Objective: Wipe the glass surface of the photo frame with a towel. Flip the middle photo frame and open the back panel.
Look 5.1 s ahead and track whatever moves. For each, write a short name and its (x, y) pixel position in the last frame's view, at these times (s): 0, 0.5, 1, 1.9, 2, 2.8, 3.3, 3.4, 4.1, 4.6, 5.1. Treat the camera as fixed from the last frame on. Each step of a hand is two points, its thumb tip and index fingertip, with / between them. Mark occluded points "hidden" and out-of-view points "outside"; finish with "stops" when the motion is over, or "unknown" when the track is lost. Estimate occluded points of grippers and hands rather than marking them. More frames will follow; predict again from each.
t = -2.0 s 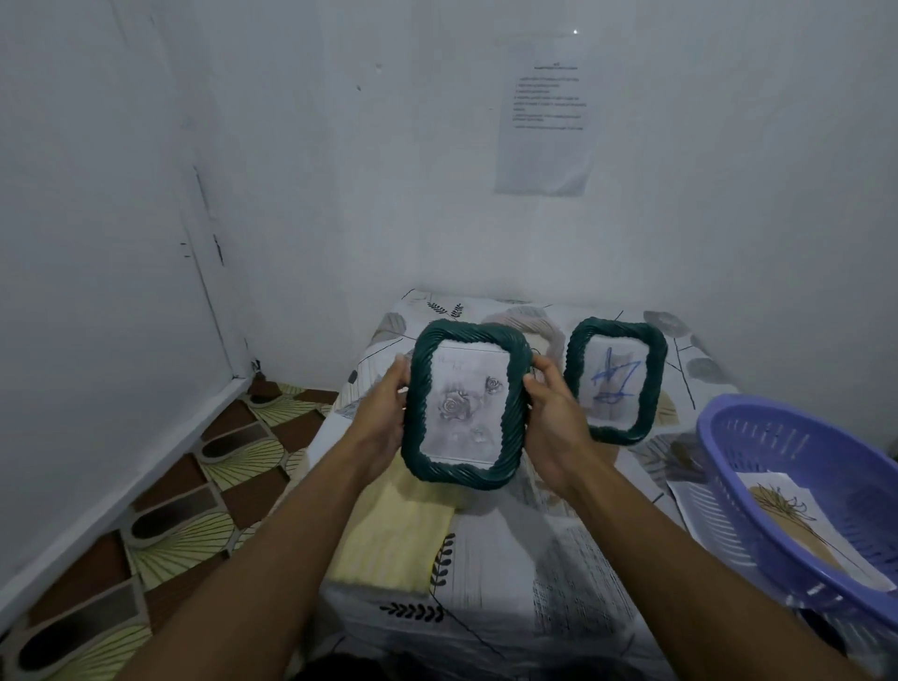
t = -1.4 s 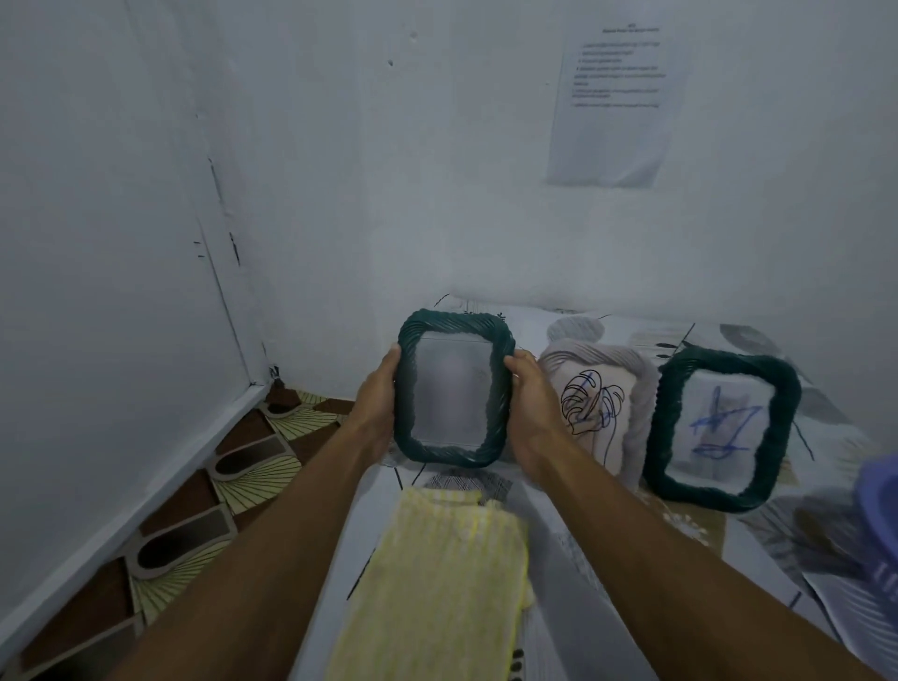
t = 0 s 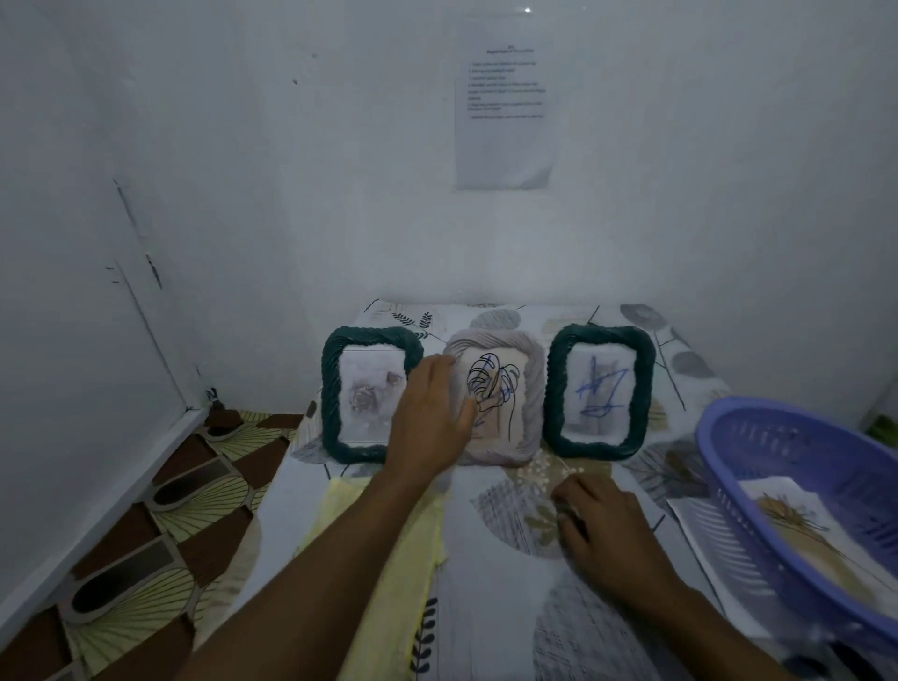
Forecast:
grey photo frame: (492, 397) (514, 397) (556, 411) (582, 453) (586, 472) (567, 517) (573, 534) (572, 533) (556, 530) (607, 552) (615, 561)
brown back panel with stand: hidden hidden hidden (545, 476) (553, 484) (555, 506) (562, 528) (561, 528) (549, 526) (600, 546) (607, 554)
leaf print photo: (494, 397) (501, 398) (536, 403) hidden hidden hidden hidden hidden hidden hidden hidden
left hand: (470, 393)/(454, 356) (478, 338)/(485, 318) (494, 335)/(505, 310) (547, 403)/(545, 421) (544, 411)/(553, 417) (536, 456)/(490, 406) (509, 435)/(504, 457) (501, 435)/(500, 466) (491, 477)/(489, 465) (568, 553)/(559, 527) (587, 587)/(558, 533)
right hand: (562, 514)/(552, 503) (573, 517)/(563, 499) (606, 414)/(600, 394) (565, 459)/(569, 435) (597, 448)/(587, 442) (609, 439)/(607, 435) (615, 440)/(611, 475) (615, 440)/(601, 473) (608, 501)/(594, 474) (653, 546)/(645, 502) (658, 601)/(647, 540)

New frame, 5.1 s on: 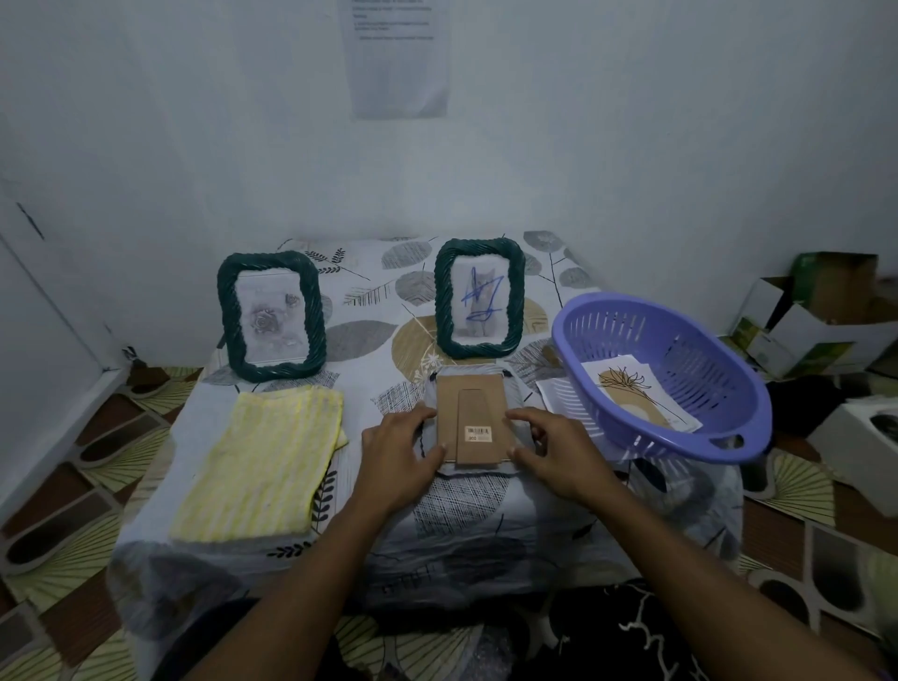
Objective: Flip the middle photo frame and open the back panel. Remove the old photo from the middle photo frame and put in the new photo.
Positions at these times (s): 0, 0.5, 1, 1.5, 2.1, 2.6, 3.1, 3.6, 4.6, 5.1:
brown back panel with stand: (471, 418) (477, 421) (481, 421) (486, 408) (434, 410) (348, 423) (361, 432) stops
leaf print photo: hidden hidden hidden hidden (484, 420) (484, 420) (484, 420) (484, 419) (460, 394) (477, 370)
left hand: (449, 440)/(436, 410) (441, 445)/(439, 413) (511, 424)/(451, 397) (515, 416)/(460, 408) (405, 402)/(400, 388) (315, 413)/(318, 397) (375, 415)/(367, 419) (478, 415)/(443, 404) (436, 394)/(437, 388) (452, 360)/(457, 359)
right hand: (508, 446)/(505, 405) (530, 448)/(510, 416) (542, 419)/(523, 397) (531, 402)/(517, 396) (485, 393)/(475, 399) (464, 404)/(457, 399) (486, 406)/(478, 400) (526, 414)/(509, 392) (501, 403)/(496, 382) (518, 361)/(512, 340)

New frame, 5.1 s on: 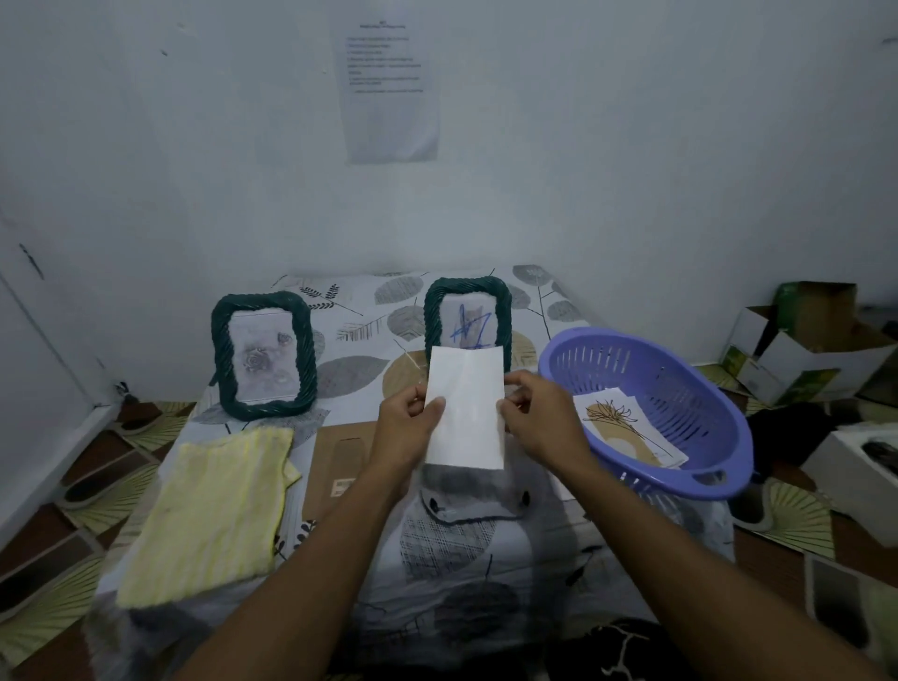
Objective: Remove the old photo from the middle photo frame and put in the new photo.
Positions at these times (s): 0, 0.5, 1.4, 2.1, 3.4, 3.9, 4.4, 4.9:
leaf print photo: (466, 407) (530, 395) (568, 462) hidden hidden hidden hidden hidden
tan flower print photo: (622, 428) (622, 428) hidden (613, 407) (474, 427) (476, 462) (474, 457) (472, 450)
left hand: (440, 398)/(445, 397) (503, 391)/(504, 387) (536, 416)/(542, 438) (567, 386)/(550, 370) (450, 415)/(438, 391) (456, 453)/(445, 438) stops
right hand: (505, 398)/(499, 377) (579, 408)/(585, 393) (572, 420)/(570, 404) (591, 442)/(614, 433) (489, 418)/(495, 395) (495, 451)/(494, 429) stops

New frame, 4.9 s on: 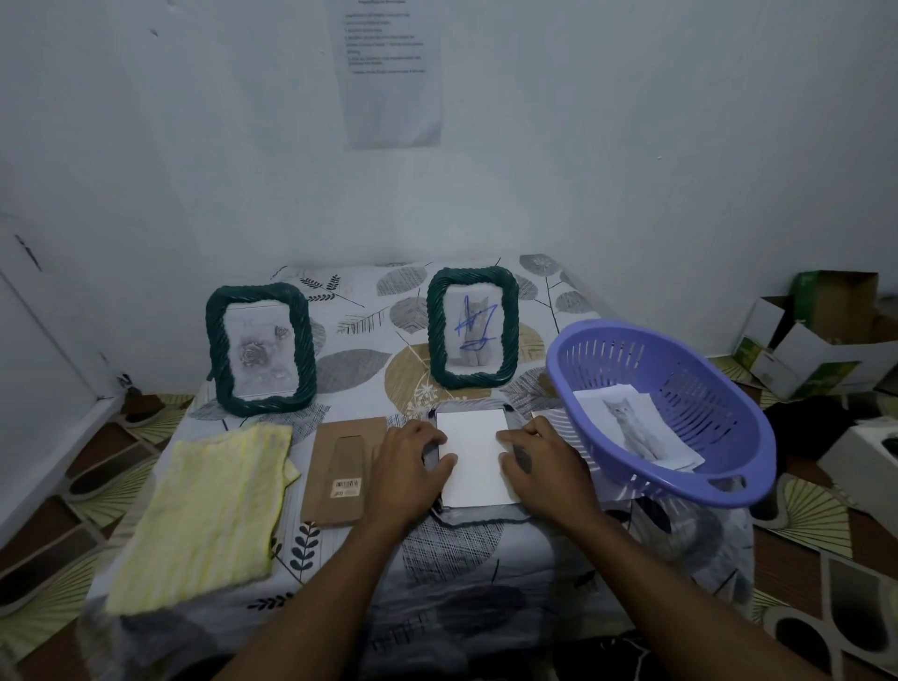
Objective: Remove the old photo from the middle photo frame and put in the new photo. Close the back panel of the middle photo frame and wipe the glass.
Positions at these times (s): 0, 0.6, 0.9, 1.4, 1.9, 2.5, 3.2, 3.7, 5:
brown back panel with stand: (345, 470) (345, 470) (345, 470) (352, 467) (472, 429) (482, 448) (478, 456) (479, 461) (446, 467)
left hand: (455, 453)/(447, 440) (455, 451)/(447, 438) (414, 432)/(405, 417) (373, 450)/(350, 465) (468, 401)/(448, 398) (456, 433)/(449, 406) (455, 440)/(449, 421) (454, 445)/(451, 445) (421, 462)/(412, 446)
right hand: (503, 450)/(498, 432) (504, 450)/(498, 430) (504, 448)/(502, 426) (503, 445)/(505, 420) (505, 417)/(497, 398) (511, 441)/(507, 414) (508, 445)/(507, 438) (506, 452)/(508, 450) (469, 443)/(477, 410)

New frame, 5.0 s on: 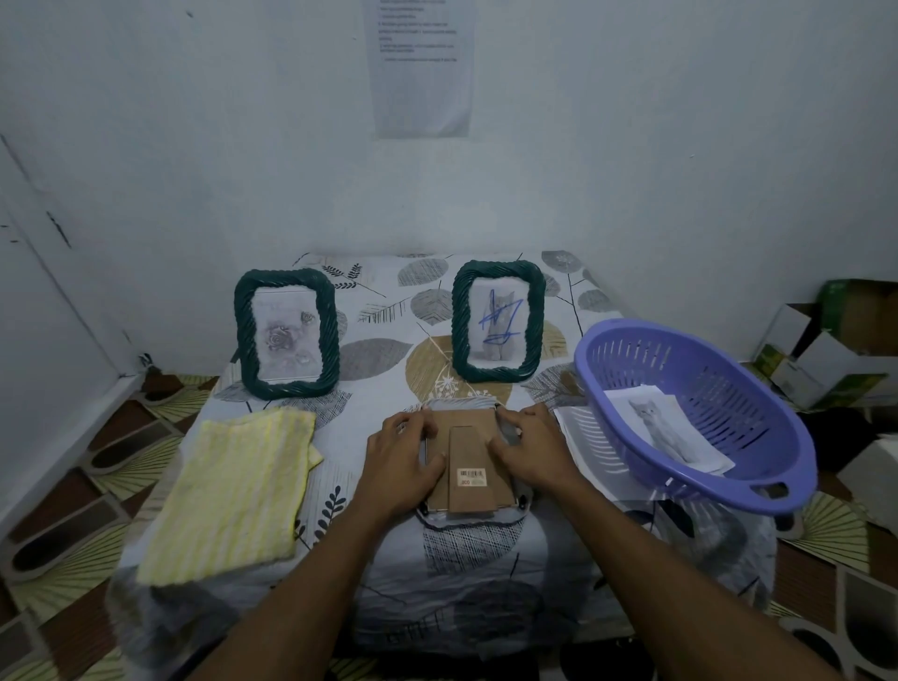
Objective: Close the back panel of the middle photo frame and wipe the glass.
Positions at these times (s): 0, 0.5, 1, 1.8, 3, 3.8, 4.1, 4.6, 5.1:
grey photo frame: (470, 462) (470, 462) (470, 462) (470, 462) (471, 463) (462, 389) (459, 416) (450, 418) (445, 423)
tan flower print photo: hidden hidden hidden hidden hidden hidden (463, 427) (447, 429) (433, 432)
left hand: (443, 454)/(435, 438) (443, 454)/(435, 429) (442, 453)/(445, 420) (433, 496)/(418, 488) (435, 484)/(429, 478) (474, 398)/(461, 391) (418, 413)/(438, 395) (407, 405)/(417, 394) (312, 438)/(286, 412)
right hand: (491, 437)/(499, 405) (485, 440)/(494, 410) (485, 441)/(493, 410) (516, 489)/(515, 478) (526, 481)/(520, 472) (522, 398)/(510, 389) (506, 409)/(503, 388) (495, 408)/(492, 389) (486, 409)/(485, 390)

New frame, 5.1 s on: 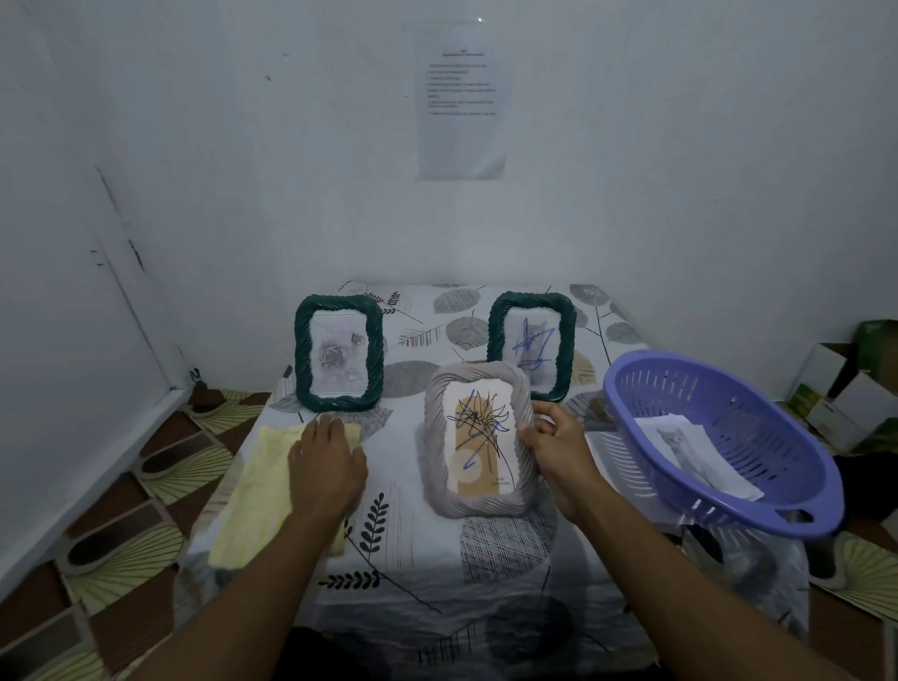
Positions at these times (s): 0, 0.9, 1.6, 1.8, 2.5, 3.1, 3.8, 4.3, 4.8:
grey photo frame: (480, 440) (478, 434) (498, 405) (499, 412) (493, 413) (505, 393) (518, 378) (510, 379) (506, 396)
tan flower print photo: (480, 438) (483, 433) (504, 404) (506, 411) (509, 413) (515, 389) (518, 372) (512, 359) (507, 362)
yellow striped towel: (281, 491) (383, 461) (410, 439) (419, 430) (424, 428) (439, 426) (437, 462) (440, 451) (443, 443)
left hand: (358, 447)/(335, 423) (466, 398)/(468, 388) (474, 431)/(482, 387) (484, 418)/(488, 371) (496, 419)/(496, 366) (489, 412)/(495, 367) (500, 460)/(517, 413) (513, 453)/(522, 399) (518, 445)/(530, 395)
right hand: (520, 427)/(519, 409) (513, 424)/(512, 406) (536, 396)/(531, 378) (537, 400)/(530, 383) (537, 398)/(523, 382) (553, 379)/(536, 370) (571, 368)/(555, 359) (564, 365)/(549, 354) (561, 378)/(542, 370)

